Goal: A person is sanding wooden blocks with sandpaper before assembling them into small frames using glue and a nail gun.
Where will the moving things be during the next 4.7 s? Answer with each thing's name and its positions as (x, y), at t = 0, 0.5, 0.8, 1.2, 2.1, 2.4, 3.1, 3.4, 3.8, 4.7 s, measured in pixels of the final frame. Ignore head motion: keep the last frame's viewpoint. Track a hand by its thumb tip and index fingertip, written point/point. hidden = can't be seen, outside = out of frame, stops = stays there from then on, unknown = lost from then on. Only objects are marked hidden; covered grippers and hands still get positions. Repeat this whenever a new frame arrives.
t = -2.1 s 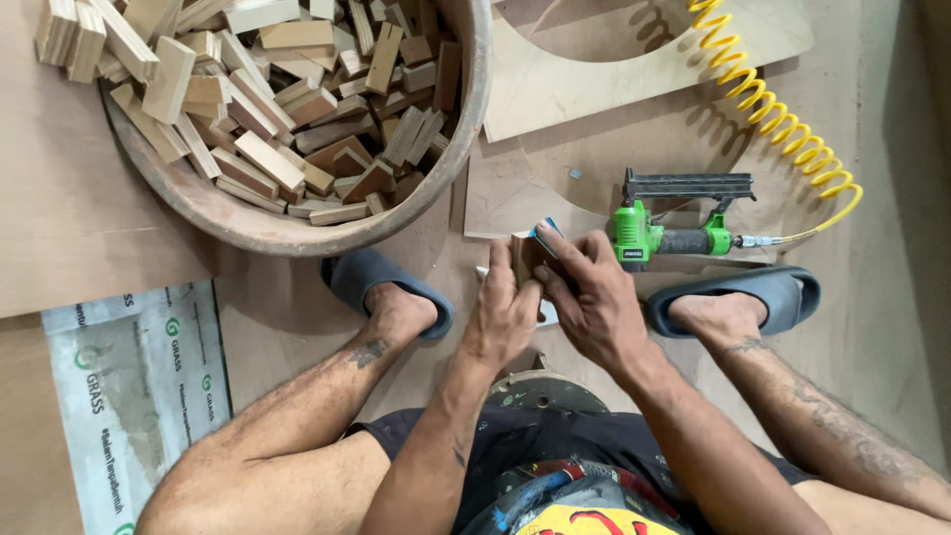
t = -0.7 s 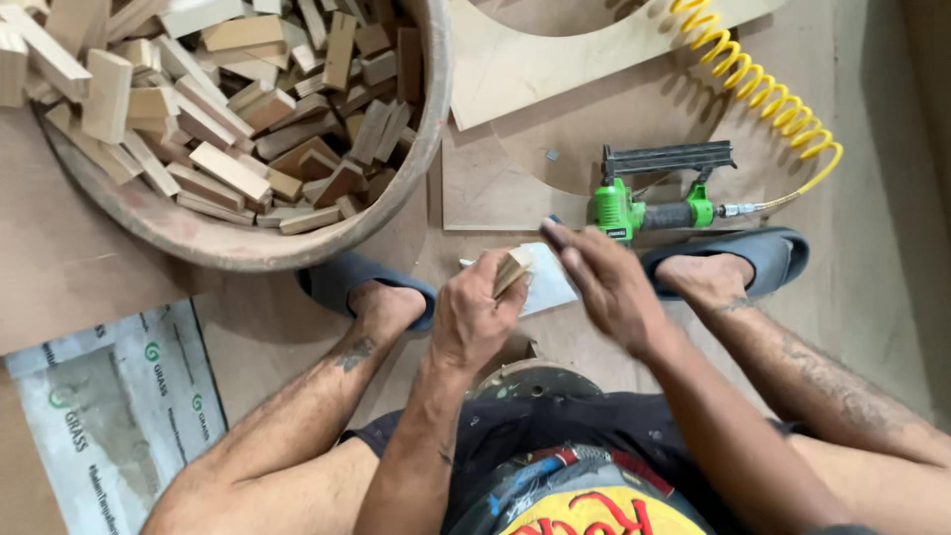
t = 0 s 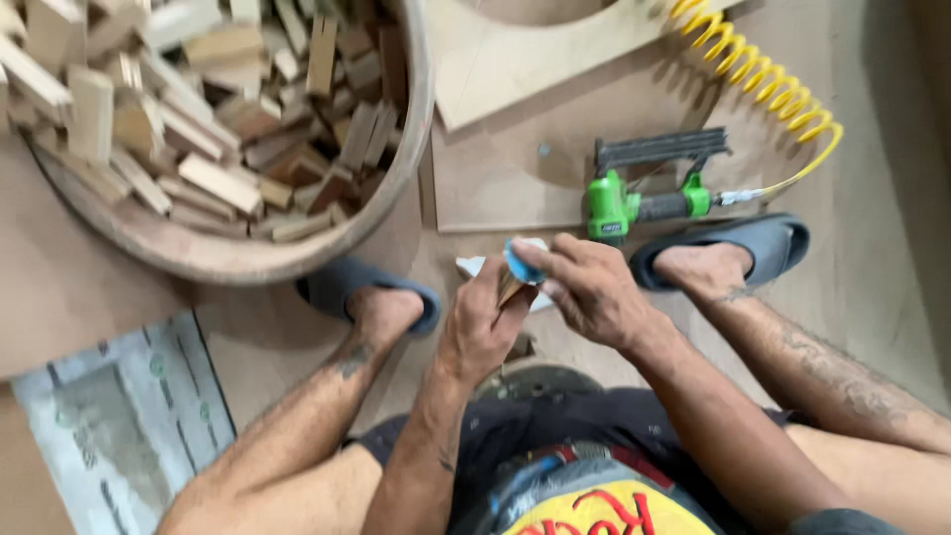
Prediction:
blue-backed folded sandpaper: (522, 263) (521, 266) (516, 260) (519, 270) (544, 272) (545, 272) (533, 255) (532, 246) (552, 244) (565, 221)
tan wooden block: (511, 287) (504, 294) (512, 297) (475, 261) (453, 265) (456, 266) (418, 274) (393, 227) stops
reddish-brown wooden block: hidden hidden hidden hidden hidden hidden hidden hidden (326, 151) (532, 276)
left hand: (529, 295)/(523, 286) (525, 293)/(521, 278) (516, 292)/(533, 289) (447, 248)/(465, 226) (418, 256)/(425, 234) (420, 257)/(430, 239) (385, 262)/(358, 284) (319, 198)/(313, 183) (332, 174)/(325, 167) (525, 276)/(530, 256)
right hand: (553, 291)/(521, 255) (558, 298)/(520, 259) (550, 290)/(515, 261) (536, 305)/(517, 263) (540, 321)/(523, 280) (542, 327)/(520, 282) (541, 288)/(528, 253) (539, 284)/(530, 244) (551, 276)/(546, 243) (566, 268)/(544, 224)

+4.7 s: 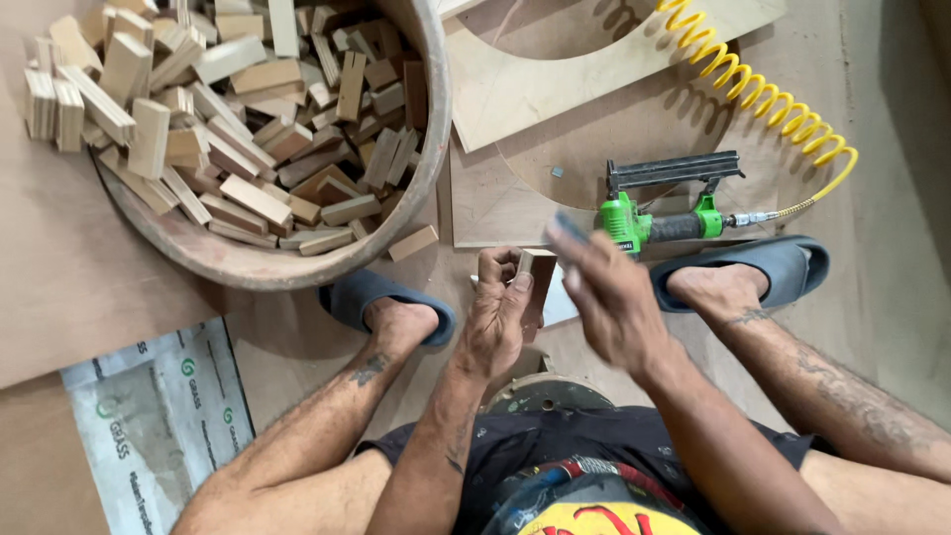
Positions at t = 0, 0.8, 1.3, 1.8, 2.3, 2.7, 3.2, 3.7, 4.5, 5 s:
blue-backed folded sandpaper: (566, 230) (514, 312) (532, 267) (533, 289) (539, 293) (515, 279) (557, 253) (537, 252) (517, 273) (535, 241)
reddish-brown wooden block: (535, 282) (465, 261) (483, 263) (470, 262) (480, 276) (442, 272) (399, 273) stops
pale wooden block: (256, 201) (256, 201) (256, 201) (256, 201) (256, 201) (256, 201) (256, 201) (275, 190) (467, 233) (480, 240)
left hand: (529, 282)/(534, 264) (440, 256)/(454, 236) (448, 246)/(465, 240) (443, 243)/(442, 249) (454, 242)/(458, 249) (418, 256)/(425, 258) (299, 202)/(289, 206) (273, 189)/(244, 182) (429, 221)/(435, 204) (434, 217)/(437, 201)
right hand: (567, 274)/(547, 233) (523, 352)/(509, 309) (521, 321)/(509, 270) (528, 338)/(512, 309) (535, 320)/(523, 301) (529, 323)/(512, 282) (557, 290)/(553, 251) (545, 289)/(532, 257) (526, 307)/(494, 266) (550, 288)/(519, 238)

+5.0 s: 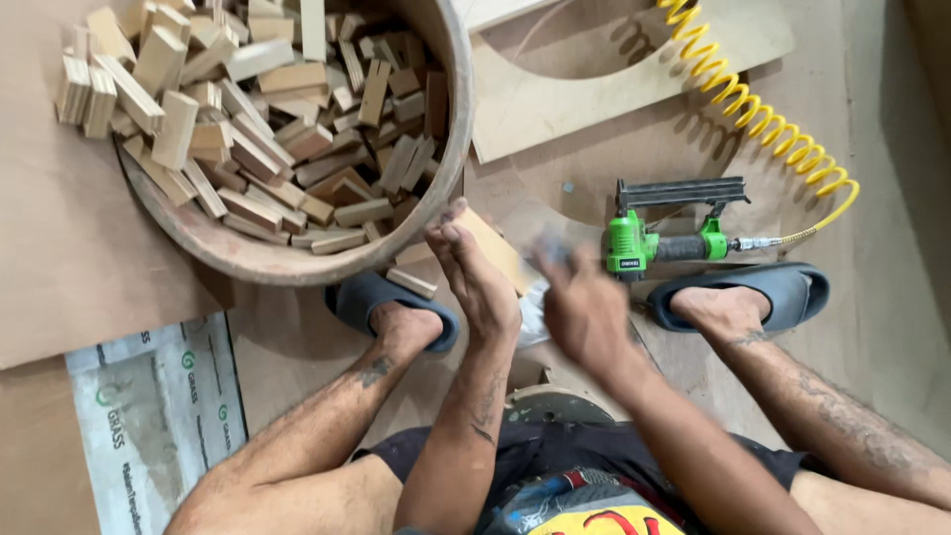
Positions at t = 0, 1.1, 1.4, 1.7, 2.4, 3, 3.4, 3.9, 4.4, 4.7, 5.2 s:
blue-backed folded sandpaper: (548, 251) (553, 220) (571, 227) (574, 228) (608, 203) (582, 228) (577, 220) (583, 222) (574, 232) hidden hidden
pale wooden block: (492, 248) (529, 254) (539, 255) (547, 265) (473, 258) (442, 295) stops
pinkish plywood block: hidden hidden hidden hidden hidden hidden (392, 158) (557, 232) hidden hidden hidden
left hand: (452, 222)/(454, 207) (508, 241)/(541, 239) (538, 254)/(545, 254) (563, 289)/(547, 259) (473, 244)/(460, 253) (365, 201)/(367, 203) (411, 191)/(379, 170) (583, 264)/(549, 213) (597, 256)/(589, 221) (587, 241)/(584, 212) (610, 242)/(611, 193)
right hand: (560, 298)/(533, 247) (557, 270)/(537, 224) (568, 272)/(547, 228) (581, 280)/(559, 237) (623, 239)/(615, 204) (600, 253)/(586, 234) (581, 260)/(574, 220) (585, 263)/(582, 214) (585, 263)/(562, 220) (608, 218)/(602, 202) (605, 254)/(579, 240)

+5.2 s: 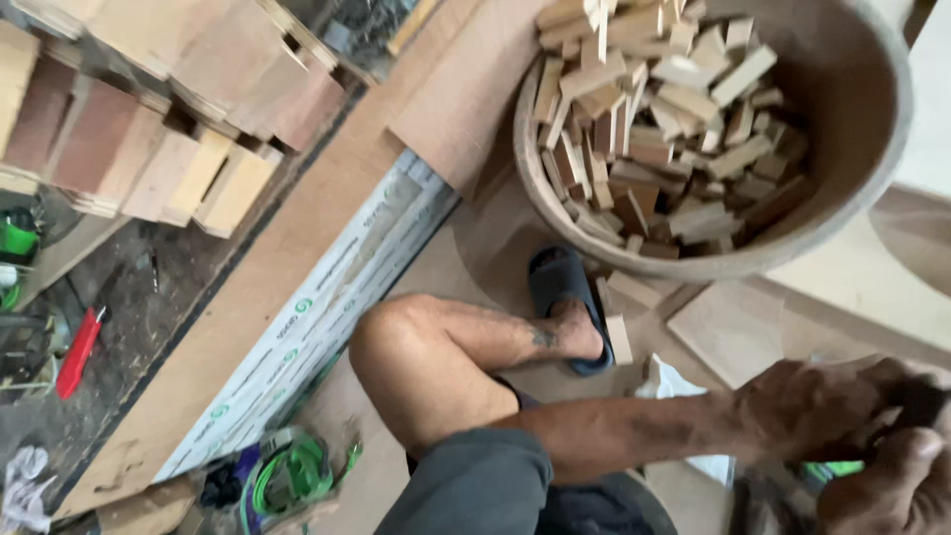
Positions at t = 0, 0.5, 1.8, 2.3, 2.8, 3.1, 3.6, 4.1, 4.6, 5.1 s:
blue-backed folded sandpaper: hidden hidden outside (943, 416) outside outside (816, 406) (807, 428) (831, 419) (842, 394)
pinkish plywood block: hidden hidden (845, 390) (833, 384) (823, 379) (794, 353) (779, 377) (782, 397) (774, 399) (760, 357)
left hand: (895, 441)/(934, 405) (892, 443)/(939, 409) (904, 432)/(931, 398) (914, 459)/(912, 430) (866, 425)/(864, 414) (853, 347)/(862, 361) (838, 328)/(877, 390) (822, 329)/(886, 412) (844, 369)/(859, 373) (782, 317)/(804, 317)
right hand: (910, 446)/(873, 412) (862, 470)/(835, 485) outside outside outside (926, 463)/(950, 409) (815, 441)/(812, 393) (823, 474)/(807, 422) (800, 467)/(788, 427) (805, 435)/(827, 388)

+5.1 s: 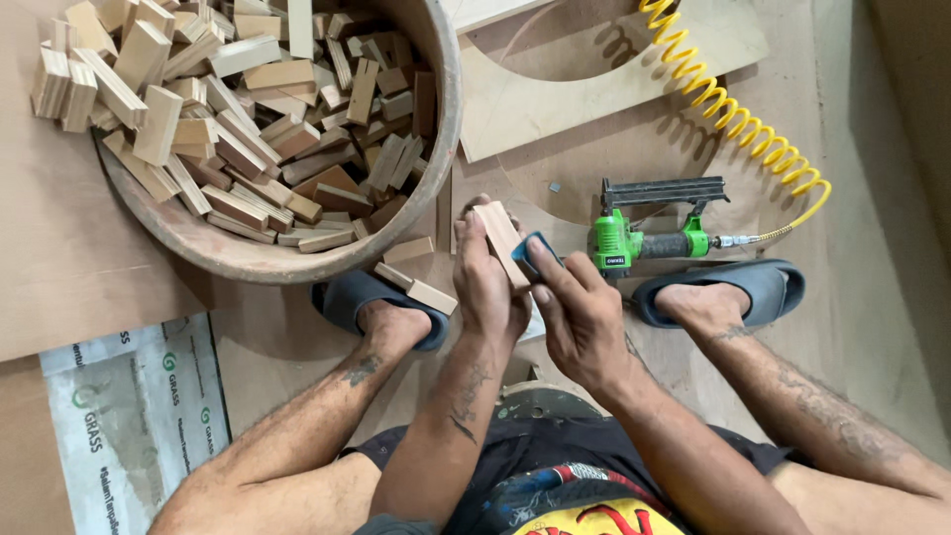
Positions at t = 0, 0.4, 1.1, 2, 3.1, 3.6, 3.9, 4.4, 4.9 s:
blue-backed folded sandpaper: (532, 256) (522, 253) (508, 246) (589, 233) (556, 254) (551, 259) (549, 261) (546, 256) (605, 220)
pinkish plywood block: (504, 245) (474, 237) (471, 243) (465, 276) stops
bunch of pale plywood blocks: hidden hidden hidden hidden outside outside outside (255, 87) (543, 224)
left hand: (469, 222)/(486, 205) (436, 234)/(450, 216) (431, 241)/(434, 222) (364, 199)/(334, 194) (117, 61)/(97, 54) outside outside (256, 134)/(215, 115) (513, 259)/(530, 220)
right hand: (538, 306)/(521, 261) (533, 308)/(527, 257) (523, 285)/(498, 261) (589, 251)/(582, 261) (560, 276)/(555, 260) unknown

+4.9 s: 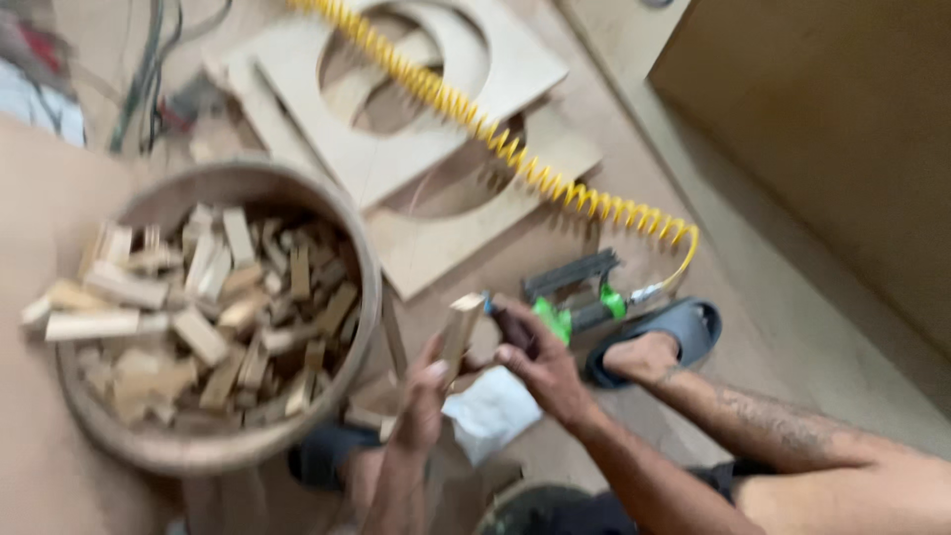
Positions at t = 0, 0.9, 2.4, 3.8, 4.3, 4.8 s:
blue-backed folded sandpaper: (502, 317) (470, 324) (511, 305) (502, 348) (479, 347) (488, 330)
bunch of pale plywood blocks: (459, 334) (465, 363) (482, 359) (473, 375) (464, 385) (465, 360)
left hand: (439, 372)/(449, 334) (462, 373)/(467, 331) (468, 393)/(479, 341) (484, 398)/(479, 367) (451, 414)/(447, 388) (444, 383)/(459, 364)
right hand: (490, 359)/(495, 313) (481, 368)/(472, 333) (533, 352)/(490, 318) (507, 381)/(471, 345) (509, 391)/(461, 356) (478, 389)/(468, 323)

